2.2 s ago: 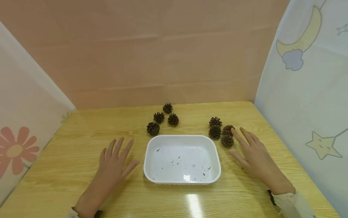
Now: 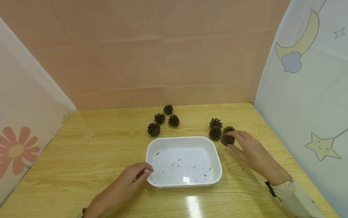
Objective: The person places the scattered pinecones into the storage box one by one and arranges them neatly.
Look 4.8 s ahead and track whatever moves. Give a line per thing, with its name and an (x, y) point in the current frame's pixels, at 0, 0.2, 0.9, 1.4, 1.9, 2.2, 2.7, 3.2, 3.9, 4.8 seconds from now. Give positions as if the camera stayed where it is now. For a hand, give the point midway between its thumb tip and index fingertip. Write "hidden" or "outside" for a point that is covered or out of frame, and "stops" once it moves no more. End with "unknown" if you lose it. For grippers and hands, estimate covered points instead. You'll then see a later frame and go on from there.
brown pinecone: (227, 139) (227, 138) (219, 137) (207, 140) (200, 146) (200, 147) (200, 149) stops
left hand: (154, 176) (155, 175) (155, 171) (155, 170) stops
right hand: (232, 141) (233, 140) (223, 139) (211, 142) (202, 148) (201, 150) (202, 153) (207, 152) (222, 133) (233, 130)

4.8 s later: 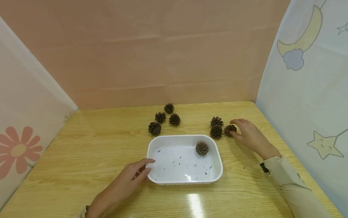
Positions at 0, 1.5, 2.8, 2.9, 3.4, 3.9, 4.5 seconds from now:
brown pinecone: (231, 130) (233, 128) (225, 129) (224, 131) (213, 142) (206, 156) (206, 162)
right hand: (234, 128) (237, 129) (231, 132) (229, 134) (217, 145) (210, 160) (209, 166)

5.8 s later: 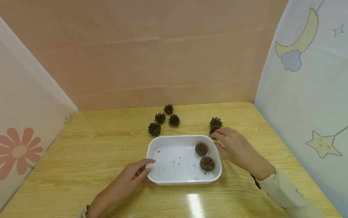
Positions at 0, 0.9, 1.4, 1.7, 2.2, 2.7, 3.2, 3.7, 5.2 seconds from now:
brown pinecone: (216, 122) (216, 122) (215, 122) (215, 122) (214, 123) (214, 127) (208, 129) (197, 136) (188, 150)
right hand: (217, 142) (221, 128) (219, 130) (219, 131) (219, 130) (218, 128) (213, 130) (203, 138) (192, 152)

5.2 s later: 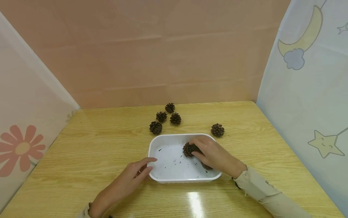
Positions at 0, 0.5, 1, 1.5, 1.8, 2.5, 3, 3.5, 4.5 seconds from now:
brown pinecone: (217, 130) (217, 130) (217, 130) (217, 130) (217, 130) (217, 130) (215, 128) (211, 127) (201, 140)
right hand: (193, 151) (196, 148) (203, 141) (212, 131) (217, 129) (221, 129) (219, 128) (215, 128) (205, 145)

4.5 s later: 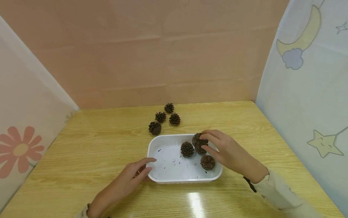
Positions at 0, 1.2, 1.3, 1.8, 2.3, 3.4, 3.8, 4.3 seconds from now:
brown pinecone: (200, 140) (194, 163) (194, 163) (192, 163) stops
right hand: (204, 146) (196, 166) (196, 166) (195, 166) (198, 159) (192, 123) (186, 115) (177, 115)

